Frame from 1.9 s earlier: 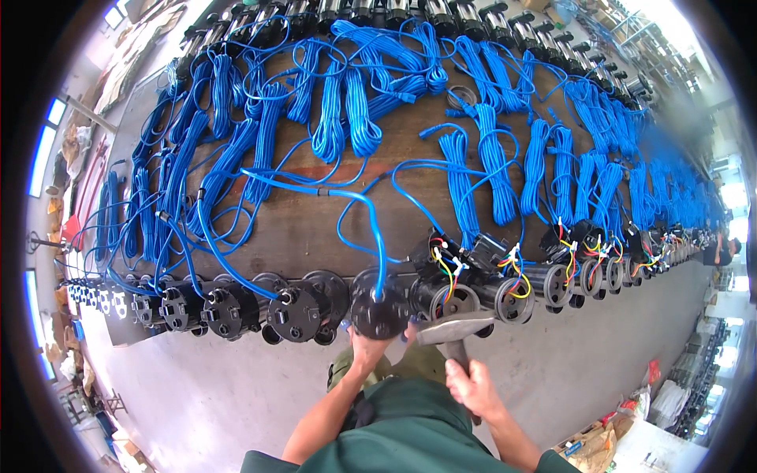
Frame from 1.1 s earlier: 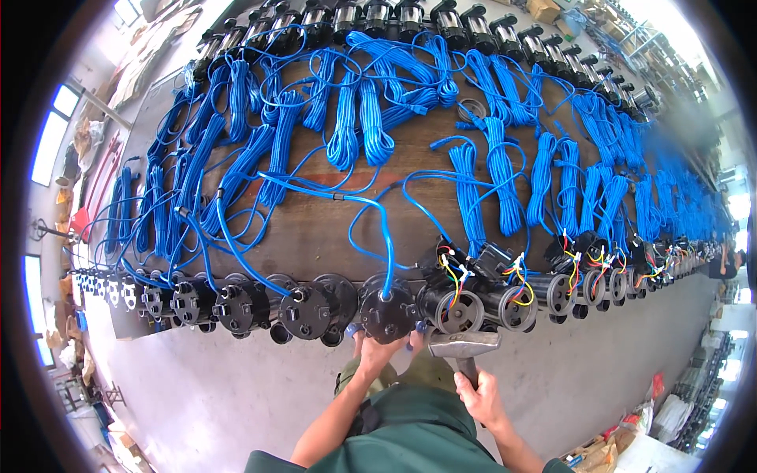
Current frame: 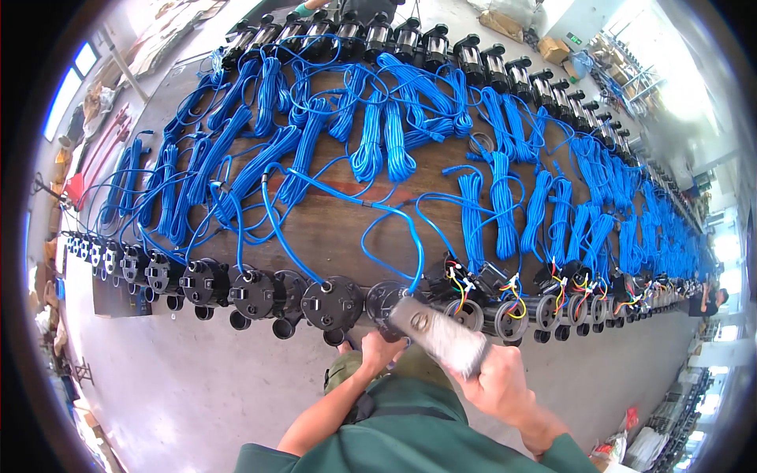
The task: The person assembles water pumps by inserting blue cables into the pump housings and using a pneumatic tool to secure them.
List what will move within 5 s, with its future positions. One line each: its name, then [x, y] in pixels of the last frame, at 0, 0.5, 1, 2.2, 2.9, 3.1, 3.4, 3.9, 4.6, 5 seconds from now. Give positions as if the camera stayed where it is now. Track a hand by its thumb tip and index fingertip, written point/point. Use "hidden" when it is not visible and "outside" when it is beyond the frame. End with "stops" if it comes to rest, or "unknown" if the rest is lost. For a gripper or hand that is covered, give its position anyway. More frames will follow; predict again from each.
steel hammer with dark handle: [441, 338] [505, 336] [556, 313] [567, 313] stops
black pump cap with blue cable: [446, 277] [446, 277] [438, 267] [498, 284] [510, 266] [508, 267] [505, 264] [498, 274] [480, 296] [475, 301]
left hand: [402, 342]/[394, 346] [395, 351]/[371, 341] [435, 255]/[421, 255] [467, 280]/[462, 264] [480, 307]/[476, 294] [472, 286]/[478, 299] [483, 288]/[477, 307] [504, 295]/[474, 318] [471, 318]/[457, 296] [463, 315]/[435, 285]
right hand: [443, 364]/[455, 347] [502, 353]/[516, 349] [562, 322]/[573, 309] [513, 250]/[499, 255] [494, 256]/[482, 245] [498, 240]/[484, 239] [498, 240]/[481, 234] [488, 236]/[482, 244] [483, 254]/[479, 266] [488, 263]/[477, 274]

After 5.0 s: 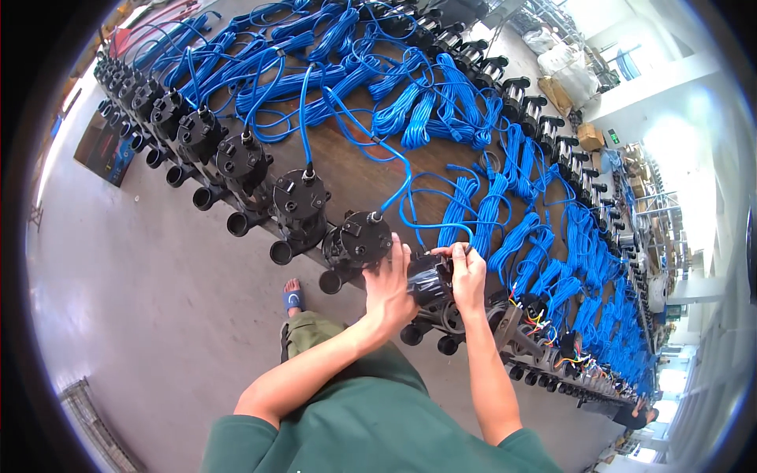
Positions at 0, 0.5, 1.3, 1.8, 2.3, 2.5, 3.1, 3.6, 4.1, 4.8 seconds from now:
steel hammer with dark handle: [511, 329] [511, 329] [511, 329] [502, 337] [494, 340] [464, 335] [468, 321] [428, 294] [467, 297] [506, 313]
black pump cap with blue cable: [431, 279] [427, 288] [406, 281] [406, 289] [409, 287] [411, 287] [412, 287] [416, 288] stops
left hand: [412, 292]/[399, 246] [405, 317]/[397, 259] [375, 293]/[389, 255] [416, 292]/[408, 265] [417, 291]/[411, 261] [418, 292]/[413, 262] [416, 293]/[417, 262] [422, 315]/[423, 260] stops
right hand: [457, 244]/[442, 252] [454, 256]/[444, 259] [413, 263]/[417, 263] [526, 348]/[533, 328] [495, 357]/[501, 356] [463, 355]/[463, 360] [463, 344]/[469, 342] [435, 326]/[442, 324] [466, 330]/[469, 338] [488, 335]/[483, 336]

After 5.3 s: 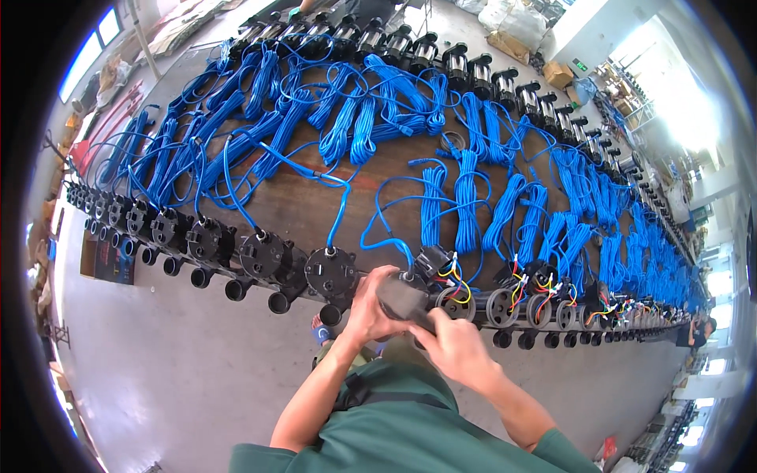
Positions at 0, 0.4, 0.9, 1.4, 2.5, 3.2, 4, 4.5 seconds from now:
steel hammer with dark handle: [406, 303] [482, 296] [419, 304] [442, 304] [444, 348] [458, 332] [394, 381] [401, 383]
black pump cap with blue cable: [400, 297] [402, 296] [395, 299] [394, 297] [378, 313] [395, 300] [324, 268] [348, 276]
left hand: [410, 323]/[396, 271] [409, 317]/[392, 270] [406, 320]/[394, 275] [408, 317]/[391, 271] [385, 332]/[384, 318] [388, 304]/[361, 279] [377, 250]/[366, 249] [367, 255]/[359, 237]
right hand: [414, 330]/[432, 327] [468, 334]/[470, 326] [424, 336]/[439, 333] [442, 334]/[457, 334] [435, 364]/[444, 376] [444, 353]/[446, 363] [399, 394]/[397, 395] [401, 396]/[402, 394]

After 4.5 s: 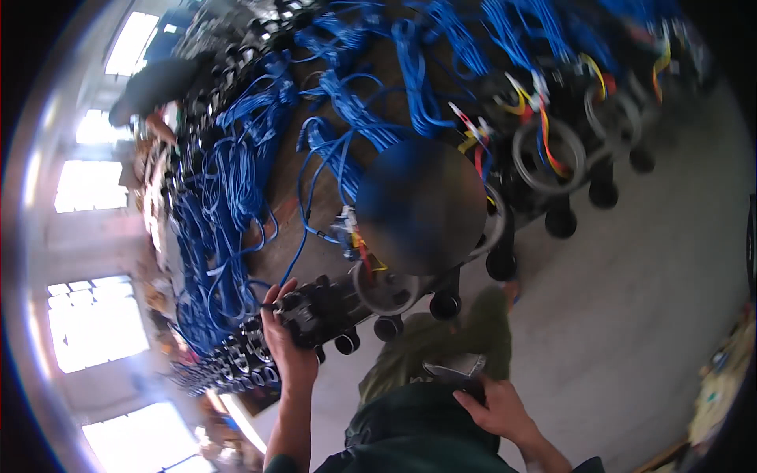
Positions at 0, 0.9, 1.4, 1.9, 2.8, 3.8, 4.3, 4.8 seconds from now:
steel hammer with dark handle: [458, 374] [358, 327] [322, 343] [441, 333] [446, 319] [626, 128] [621, 130] [626, 120]
black pump cap with blue cable: [312, 315] [371, 310] [371, 315] [415, 306] [417, 302] [308, 317] stops
black pump cap with blue cable: [364, 230] [364, 230] [364, 230] [364, 230] [364, 230] [364, 230] [364, 230] [367, 206]
left hand: [263, 313]/[278, 284] [377, 331]/[321, 289] [377, 334]/[326, 291] [432, 317]/[409, 299] [429, 318]/[416, 306] [231, 389]/[233, 376] [280, 180]/[289, 183] [355, 202]/[351, 202]
right hand: [457, 394]/[469, 383] [359, 379]/[384, 353] [328, 380]/[348, 362] [428, 383]/[461, 386] [437, 366]/[470, 368] [645, 166]/[660, 153] [657, 161]/[656, 123] unknown

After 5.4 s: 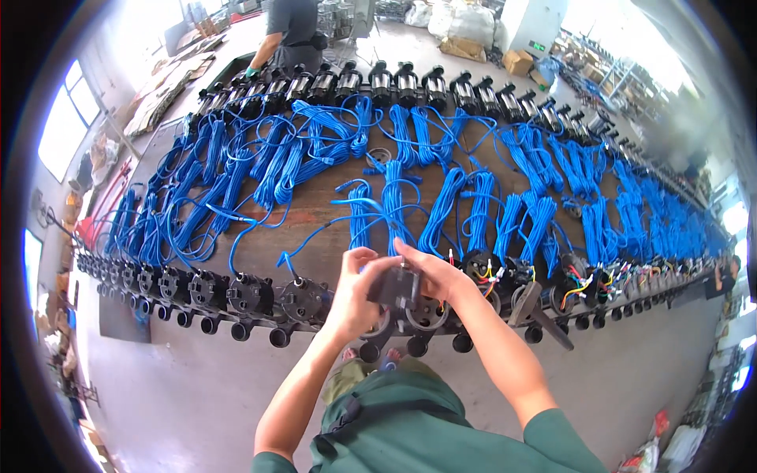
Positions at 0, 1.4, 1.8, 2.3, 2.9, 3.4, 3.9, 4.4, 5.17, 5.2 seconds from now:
steel hammer with dark handle: [528, 306] [528, 306] [528, 306] [528, 306] [528, 306] [528, 306] [528, 306] [525, 311] [456, 336] [453, 333]
black pump cap with blue cable: [395, 286] [390, 298] [388, 302] [379, 307] [377, 309] [374, 314] [362, 317] [366, 315] stops
left hand: [375, 300]/[393, 260] [385, 321]/[369, 284] [385, 321]/[366, 296] [376, 315]/[366, 297] [373, 329]/[360, 303] [384, 345]/[358, 298] [371, 342]/[364, 303] [368, 315]/[361, 294] stops
right hand: [400, 240]/[389, 270] [389, 259]/[386, 266] [392, 260]/[387, 269] [386, 269]/[385, 275] [396, 267]/[392, 275] [385, 281]/[382, 285] [358, 292]/[362, 293] [533, 296]/[537, 286] [450, 358]/[455, 362] [440, 357]/[445, 362]

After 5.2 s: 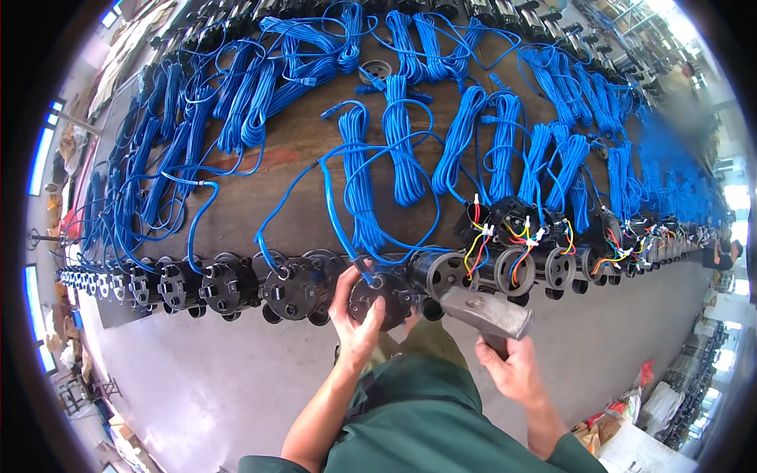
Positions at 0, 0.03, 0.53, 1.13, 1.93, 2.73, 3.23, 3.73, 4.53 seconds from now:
steel hammer with dark handle: [486, 315] [484, 313] [471, 304] [383, 293] [388, 292] [386, 297] [445, 286] [384, 298] [459, 312]
black pump cap with blue cable: [380, 299] [380, 300] [389, 288] [391, 288] [393, 287] [390, 286] [392, 288] [378, 286] [379, 297]
left hand: [381, 301]/[365, 267] [381, 300]/[365, 266] [392, 293]/[373, 262] [415, 307]/[374, 260] [414, 307]/[377, 259] [410, 312]/[373, 261] [409, 311]/[372, 261] [400, 308]/[362, 256] [393, 312]/[385, 297]
right hand: [481, 345]/[485, 346] [472, 348]/[475, 350] [453, 340]/[464, 327] [398, 326]/[418, 311] [402, 324]/[421, 315] [402, 325]/[420, 318] [452, 316]/[467, 305] [402, 339]/[419, 329] [452, 341]/[458, 348]

